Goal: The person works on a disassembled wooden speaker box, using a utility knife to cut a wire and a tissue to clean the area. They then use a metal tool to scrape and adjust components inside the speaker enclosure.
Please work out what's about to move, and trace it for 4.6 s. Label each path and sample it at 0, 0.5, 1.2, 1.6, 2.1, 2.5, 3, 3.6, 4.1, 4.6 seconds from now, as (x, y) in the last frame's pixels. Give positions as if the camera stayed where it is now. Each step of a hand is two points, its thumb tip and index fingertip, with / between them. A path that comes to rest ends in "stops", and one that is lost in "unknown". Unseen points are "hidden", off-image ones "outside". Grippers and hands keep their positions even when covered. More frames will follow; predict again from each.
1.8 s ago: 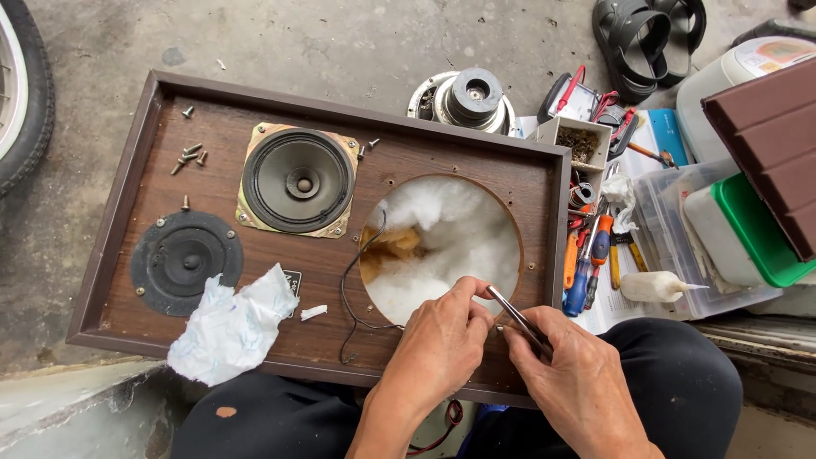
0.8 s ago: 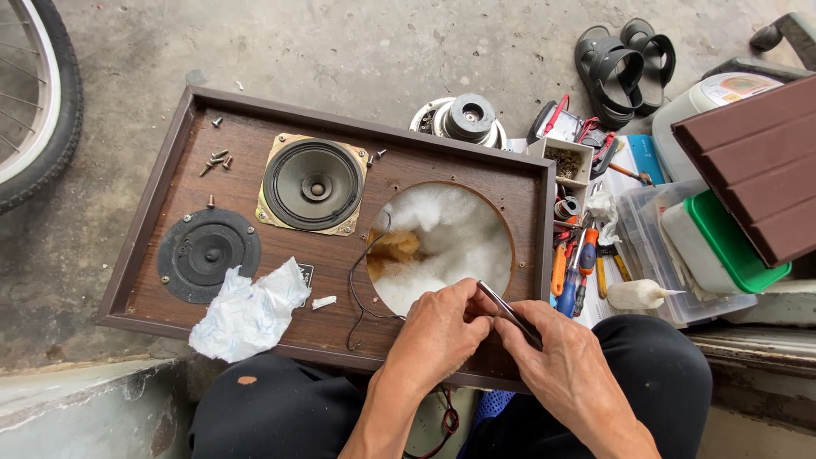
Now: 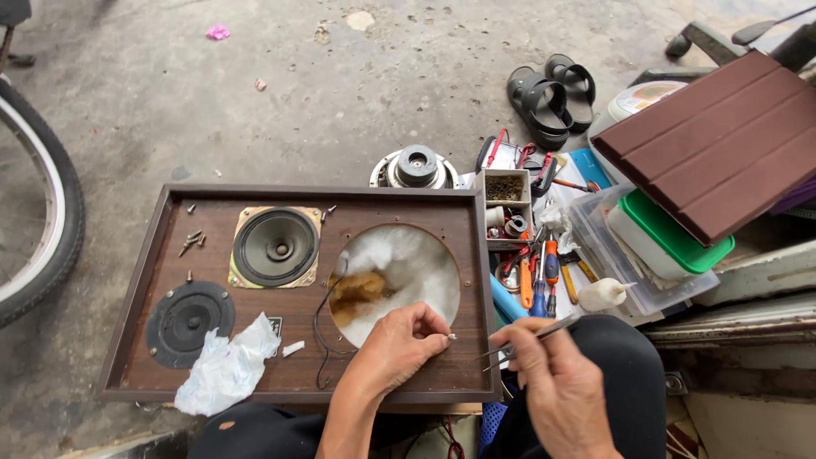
metal tweezers: (533, 340) (556, 345) (528, 339) (541, 343) (524, 358) (515, 350) (513, 349) (505, 349) (515, 358) (518, 341)
right hand: (518, 335)/(502, 340) (515, 352)/(505, 343) (495, 330)/(496, 309) (490, 335)/(489, 324) (480, 355)/(485, 345) (476, 349)/(481, 344) (476, 346)/(478, 342) (470, 349)/(465, 341) (474, 351)/(477, 349) (481, 345)/(485, 338)

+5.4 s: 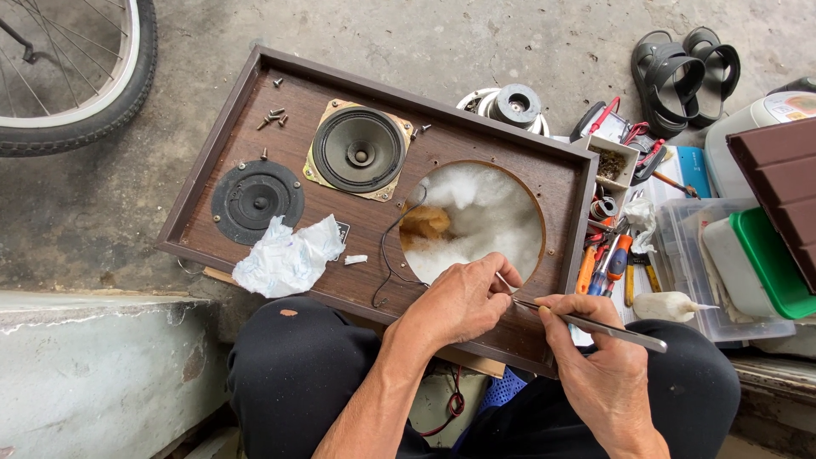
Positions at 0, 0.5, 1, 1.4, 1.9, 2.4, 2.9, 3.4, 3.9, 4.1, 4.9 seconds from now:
metal tweezers: (592, 324) (562, 295) (571, 304) (587, 311) (580, 313) (580, 312) (580, 311) (575, 310) (566, 316) (562, 319) (588, 324)
right hand: (547, 314)/(549, 313) (537, 305)/(531, 303) (539, 312)/(535, 303) (546, 316)/(540, 314) (544, 317)/(537, 308) (544, 319)/(538, 308) (543, 316)/(538, 309) (540, 316)/(539, 306) (535, 317)/(532, 309) (534, 319)/(531, 309) (549, 317)/(543, 307)

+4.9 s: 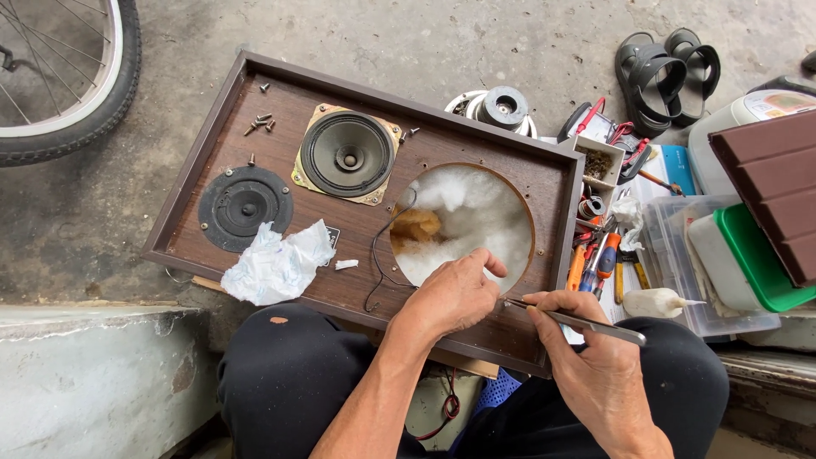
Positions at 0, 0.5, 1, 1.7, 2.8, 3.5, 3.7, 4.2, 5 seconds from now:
metal tweezers: (576, 321) (582, 342) (603, 341) (622, 342) (588, 312) (605, 318) (607, 330) (589, 323) (539, 277)
left hand: (481, 290)/(499, 279) (499, 284)/(502, 282) (511, 296)/(507, 286) (515, 304)/(508, 289) (490, 293)/(513, 287) (511, 306)/(514, 291) (510, 301)/(506, 297) (503, 299)/(503, 302) (502, 298)/(503, 301)
right hand: (538, 316)/(532, 305) (540, 333)/(544, 320) (555, 331)/(564, 320) (572, 330)/(581, 319) (547, 313)/(542, 306) (559, 315)/(559, 304) (560, 323)/(564, 313) (549, 320)/(541, 322) (516, 296)/(524, 295)

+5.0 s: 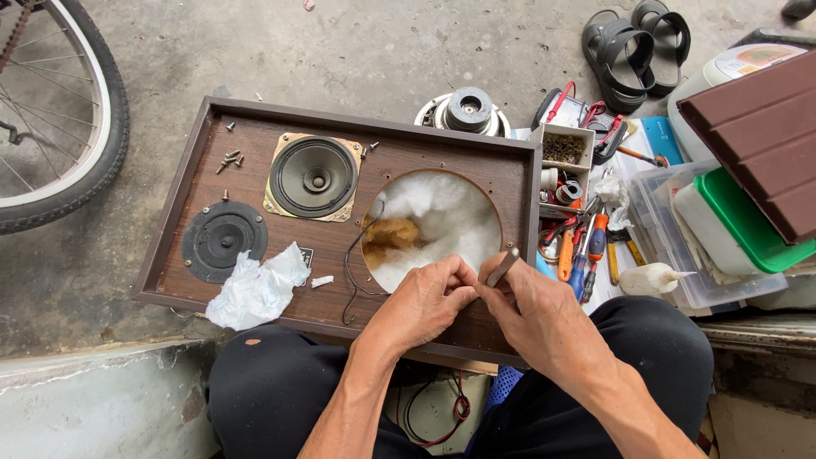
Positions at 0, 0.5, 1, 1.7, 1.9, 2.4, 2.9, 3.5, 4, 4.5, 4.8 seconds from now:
metal tweezers: (501, 269) (498, 266) (540, 275) (588, 296) (569, 291) (562, 296) (560, 306) (571, 314) (562, 302) (532, 323) (536, 314)
left hand: (471, 293)/(473, 296) (472, 291)/(472, 297) (471, 294)/(473, 297) (466, 300)/(479, 287) (458, 283)/(472, 274) (465, 287)/(468, 288) (477, 280)/(478, 285) (482, 291)/(481, 285) (480, 304)/(482, 285) stops
right hand: (481, 290)/(490, 288) (477, 291)/(489, 288) (496, 296)/(503, 290) (544, 300)/(545, 284) (525, 293)/(525, 285) (518, 299)/(513, 296) (514, 308)/(511, 296) (525, 313)/(527, 297) (515, 301)/(511, 296) (495, 315)/(486, 302) (501, 316)/(491, 305)

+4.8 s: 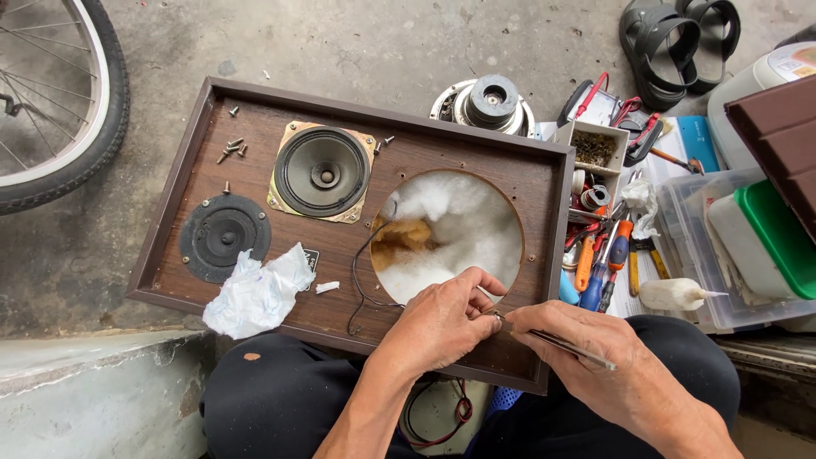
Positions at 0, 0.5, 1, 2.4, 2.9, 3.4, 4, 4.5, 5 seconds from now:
metal tweezers: (561, 343) (572, 333) (563, 328) (547, 323) (558, 319) (516, 307) (503, 298) (496, 292) (506, 309)
left hand: (492, 323)/(500, 299) (492, 322)/(497, 296) (489, 319)/(496, 289) (483, 323)/(499, 285) (475, 311)/(496, 284) (461, 309)/(489, 292) (473, 304)/(494, 286) (480, 307)/(488, 313) (480, 306)/(484, 309)
right hand: (521, 341)/(511, 328) (527, 334)/(519, 316) (523, 332)/(510, 316) (514, 328)/(501, 321) (519, 324)/(504, 314) (522, 327)/(511, 309) (501, 313)/(510, 308) (506, 312)/(520, 308) (509, 325)/(507, 310)

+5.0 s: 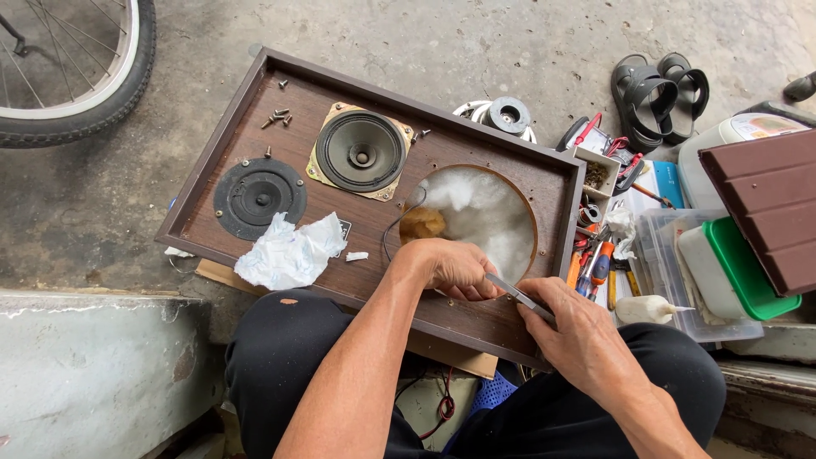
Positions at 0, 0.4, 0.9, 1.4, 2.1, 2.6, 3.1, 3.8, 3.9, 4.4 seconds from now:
metal tweezers: (519, 296) (509, 291) (500, 289) (521, 284) (560, 286) (564, 280) (546, 255) (735, 301) (742, 311) (725, 308)
short white wire with metal connector: hidden hidden hidden hidden hidden (497, 279) (514, 263) (674, 293) (681, 304) (659, 304)
left hand: (491, 295)/(496, 297) (484, 293)/(490, 298) (502, 294)/(488, 295) (505, 292)/(494, 294) (497, 294)/(483, 294) (497, 266)/(483, 287) (518, 259)/(512, 279) (637, 304)/(665, 273) (666, 308)/(678, 279) (665, 319)/(673, 287)
right hand: (521, 310)/(518, 297) (511, 303)/(518, 295) (512, 303)/(520, 296) (523, 302)/(520, 290) (547, 295)/(538, 299) (544, 298)/(542, 257) (516, 272)/(507, 266) (687, 298)/(675, 302) (695, 304)/(681, 309) (679, 307)/(668, 311)

